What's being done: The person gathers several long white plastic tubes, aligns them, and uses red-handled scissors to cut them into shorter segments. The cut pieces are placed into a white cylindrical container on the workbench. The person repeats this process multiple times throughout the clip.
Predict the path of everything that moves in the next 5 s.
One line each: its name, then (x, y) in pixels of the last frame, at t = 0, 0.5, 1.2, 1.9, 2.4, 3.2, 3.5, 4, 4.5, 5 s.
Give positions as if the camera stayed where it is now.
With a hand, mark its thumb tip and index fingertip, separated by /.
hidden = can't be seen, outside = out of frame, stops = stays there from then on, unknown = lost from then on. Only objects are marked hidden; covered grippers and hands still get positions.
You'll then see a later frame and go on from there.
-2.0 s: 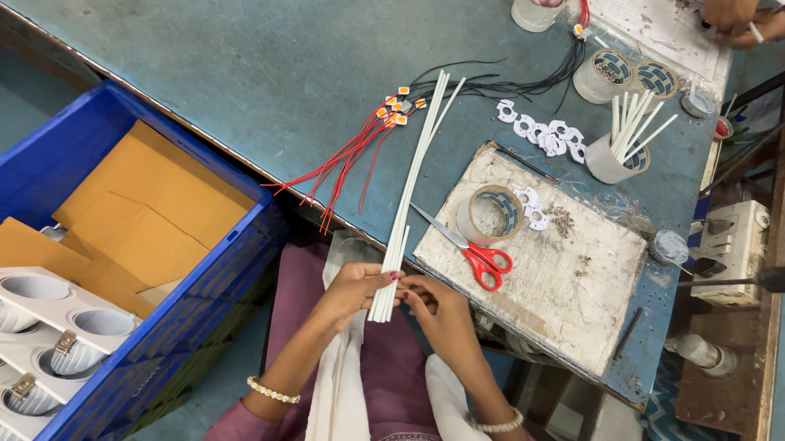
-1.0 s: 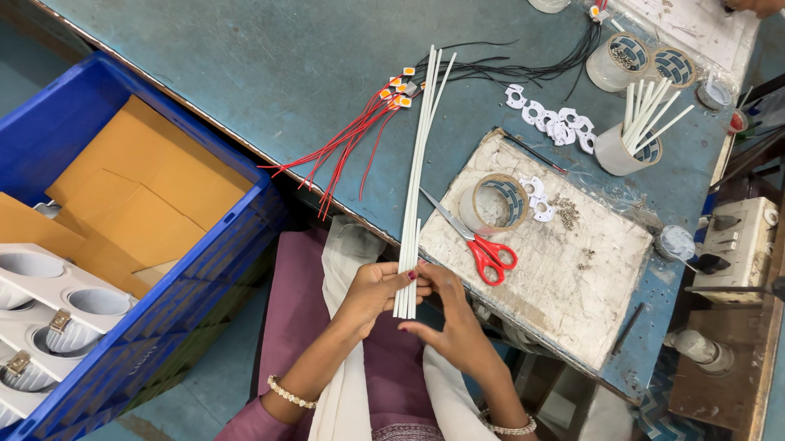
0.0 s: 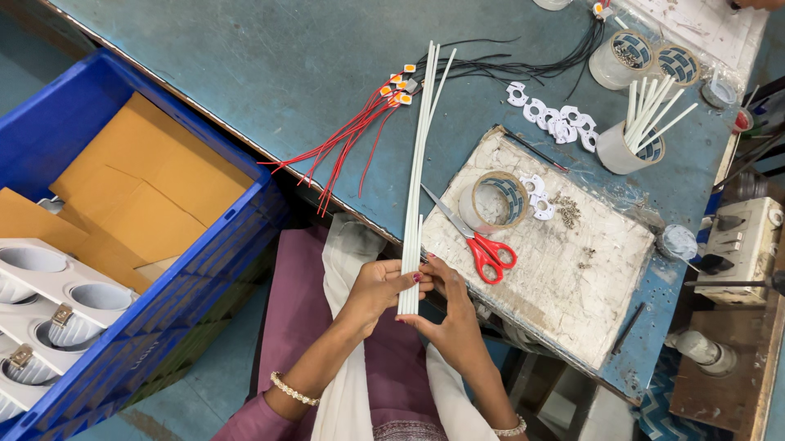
red-handled scissors: (475, 240) (475, 240) (475, 240) (475, 240) (475, 242) (453, 332) (413, 310) (378, 293) stops
bundle of long white tubes: (417, 180) (423, 184) (421, 188) (416, 205) (417, 225) (380, 235) (365, 240) (356, 247) (356, 244) (355, 240)
left hand: (417, 274)/(424, 268) (420, 282)/(427, 275) (419, 278)/(426, 273) (420, 253)/(427, 254) (416, 269)/(422, 269) (367, 282)/(375, 283) (348, 281)/(358, 284) (336, 288)/(348, 289) (335, 282)/(345, 285) (336, 277)/(344, 279)
right hand: (394, 320)/(434, 252) (404, 313)/(388, 318) (410, 313)/(398, 319) (403, 336)/(390, 340) (490, 269)/(504, 252) (480, 359)/(461, 368) (428, 339)/(416, 341) (396, 317)/(386, 316) (393, 310)/(399, 319) (398, 312)/(407, 321)

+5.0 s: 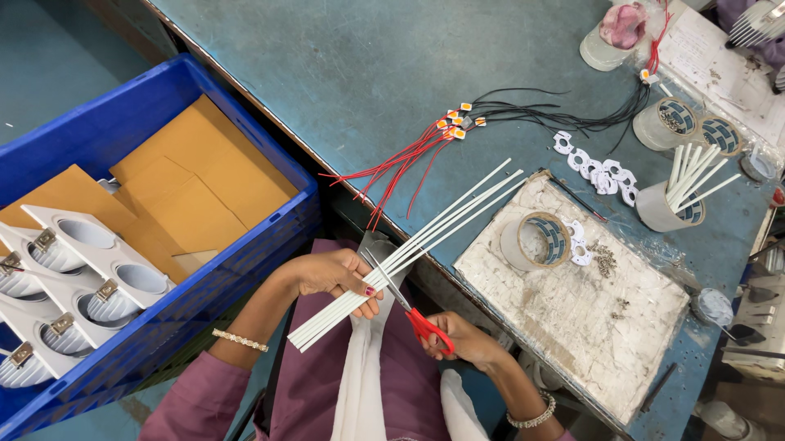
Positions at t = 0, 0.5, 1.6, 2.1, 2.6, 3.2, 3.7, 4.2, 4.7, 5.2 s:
red-handled scissors: (413, 314) (417, 315) (429, 341) (528, 284) (539, 285) stops
bundle of long white tubes: (402, 260) (403, 258) (462, 224) (462, 224) (462, 224) (462, 224) (462, 224) (463, 224) (460, 236) (460, 239)
bunch of short white tube segments: hidden hidden (315, 302) (383, 273) (496, 311) (722, 182) (681, 182) hidden hidden hidden
single short white tube: hidden hidden hidden hidden hidden hidden (708, 187) (605, 269) (428, 291) (422, 282)
left hand: (371, 292)/(376, 296) (368, 289)/(378, 293) (349, 283)/(359, 287) (375, 238)/(388, 228) (515, 283)/(527, 279) (429, 221)/(411, 181) (393, 231)/(371, 201) (397, 251)/(381, 239) (414, 267)/(412, 272) (412, 276)/(413, 279)
right hand: (425, 336)/(430, 346) (426, 338)/(436, 350) (438, 368)/(447, 378) (550, 320)/(556, 293) (492, 323)/(490, 333) (713, 175)/(709, 183) (693, 177)/(680, 199) (604, 270)/(584, 273) (435, 282)/(418, 292) (430, 275)/(416, 282)

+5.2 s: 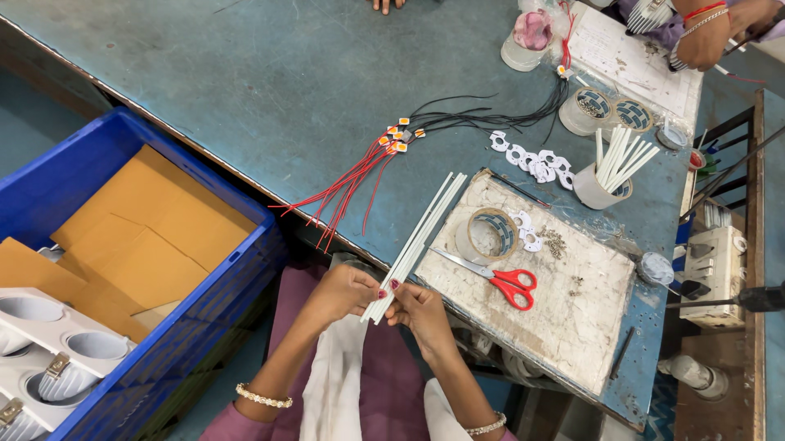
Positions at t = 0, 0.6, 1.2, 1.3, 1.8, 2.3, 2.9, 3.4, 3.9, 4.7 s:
bundle of long white tubes: (415, 246) (457, 181) (447, 163) (451, 166) (452, 182) (451, 175) (464, 186) (476, 177) (450, 169) (443, 181)
left hand: (380, 291)/(381, 294) (398, 269)/(399, 266) (424, 222)/(432, 214) (424, 224)/(433, 217) (419, 229)/(426, 226) (417, 232)/(429, 222) (424, 232)/(428, 227) (429, 227)/(434, 216) (419, 225)/(429, 217) (417, 232)/(423, 230)
right hand: (397, 286)/(385, 296) (406, 263)/(400, 261) (408, 243)/(409, 233) (410, 244)/(408, 235) (406, 249)/(403, 242) (406, 248)/(404, 245) (403, 246)/(410, 203) (407, 246)/(409, 227) (409, 240)/(411, 227) (405, 243)/(401, 230)

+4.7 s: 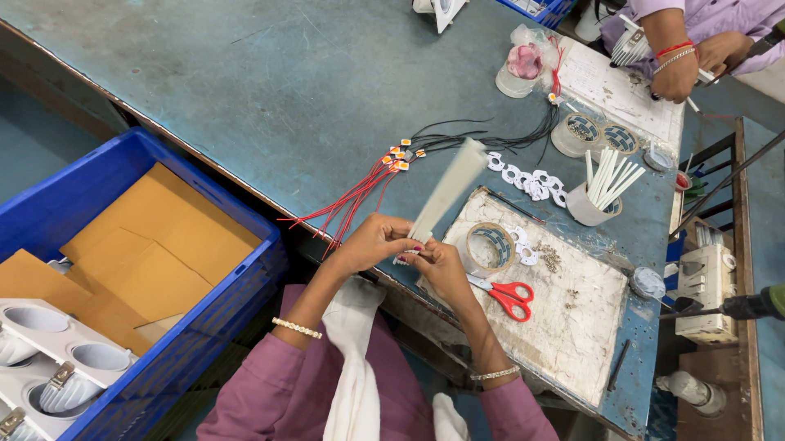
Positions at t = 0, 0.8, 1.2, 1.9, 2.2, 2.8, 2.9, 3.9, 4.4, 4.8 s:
red-handled scissors: (494, 289) (494, 289) (494, 289) (494, 289) (494, 288) (525, 346) (535, 384) (451, 345) stops
bundle of long white tubes: (444, 196) (437, 194) (438, 186) (429, 243) (420, 259) (444, 323) (442, 321) (444, 315) stops
left hand: (419, 247)/(424, 245) (417, 243)/(428, 237) (427, 246)/(434, 239) (426, 276)/(432, 274) (418, 291)/(424, 293) (418, 343)/(424, 350) (416, 337)/(421, 344) (420, 324)/(421, 331) stops
right hand: (406, 258)/(403, 245) (403, 258)/(398, 253) (405, 277)/(395, 278) (401, 316)/(391, 317) (493, 303)/(492, 293) (544, 383)/(556, 373) (554, 430)/(556, 424) (447, 373)/(429, 367) (439, 380)/(435, 366) (456, 378)/(439, 383)

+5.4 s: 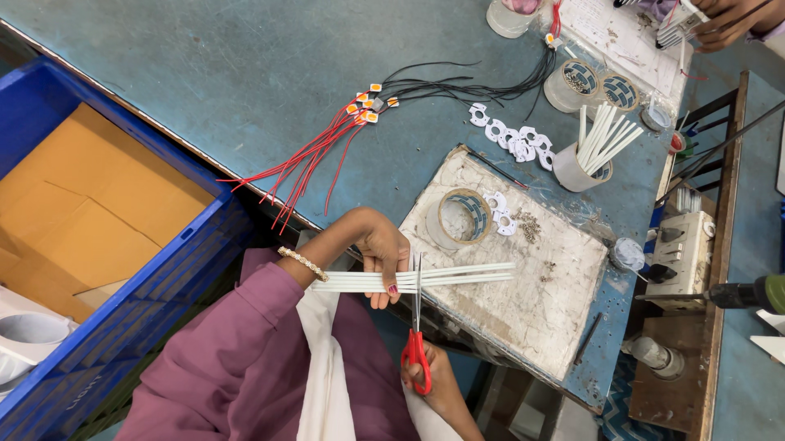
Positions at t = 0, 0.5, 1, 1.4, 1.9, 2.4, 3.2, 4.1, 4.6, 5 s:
red-handled scissors: (416, 333) (416, 339) (418, 347) (518, 337) (567, 305) (569, 293) stops
bundle of long white tubes: (411, 279) (414, 281) (473, 277) (473, 277) (473, 277) (473, 277) (462, 272) (461, 263) (458, 264) (466, 258)
bunch of short white tube segments: hidden hidden (365, 283) (376, 283) (432, 300) (456, 299) (653, 144) (598, 137) hidden hidden
left hand: (389, 294)/(391, 301) (389, 295)/(391, 301) (389, 294)/(392, 300) (404, 278)/(411, 283) (450, 271)/(461, 272) (471, 275)/(478, 270) (450, 272)/(451, 254) (435, 276)/(446, 268) (447, 275)/(455, 263) (451, 269)/(456, 254)
right hand: (415, 368)/(405, 362) (407, 367)/(405, 367) (407, 376)/(408, 381) (496, 370)/(508, 372) (552, 332)/(578, 338) (487, 319)/(474, 310) (635, 147)/(622, 158) (575, 141)/(574, 149) (577, 150)/(582, 152) (574, 152)/(580, 157)

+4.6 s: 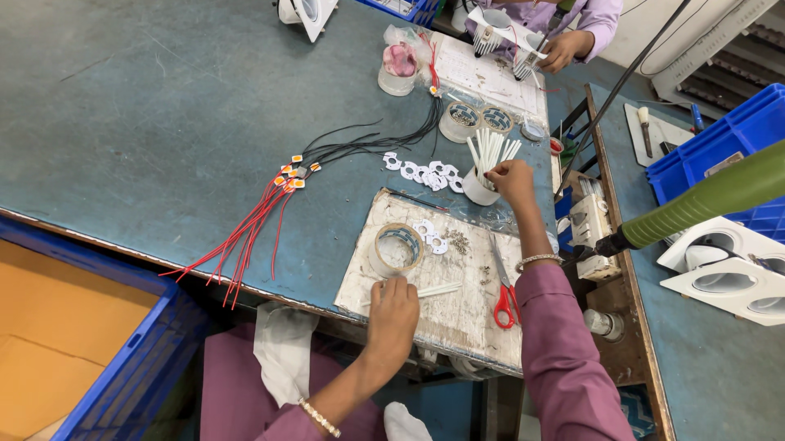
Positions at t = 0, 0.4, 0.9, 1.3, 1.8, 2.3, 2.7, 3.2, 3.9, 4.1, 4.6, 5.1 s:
bundle of long white tubes: (415, 294) (420, 287) (394, 239) (414, 264) (419, 265) (432, 284) (432, 284) (432, 285) (428, 287) (428, 288) (430, 292) (438, 284)
single short white tube: hidden (507, 163) (518, 140) (421, 277) hidden hidden hidden hidden hidden hidden hidden hidden
left hand: (405, 306)/(409, 292) (407, 299)/(408, 285) (402, 258)/(414, 258) (414, 279)/(429, 267) (417, 285)/(432, 270) (424, 302)/(435, 279) (421, 303)/(430, 279) (426, 299)/(436, 284) (424, 298)/(431, 294) (425, 300)/(429, 299) (423, 304)/(426, 303) (434, 305)/(438, 300)
right hand: (483, 171)/(488, 171) (481, 173)/(488, 176) (503, 157)/(498, 160) (419, 301)/(419, 292) (421, 294)/(416, 283) (421, 306)/(415, 298) (420, 308)/(416, 300) (419, 313)/(417, 309) (418, 309)/(423, 305) (416, 315)/(414, 309) (416, 316)/(414, 317) (413, 324)/(428, 341)

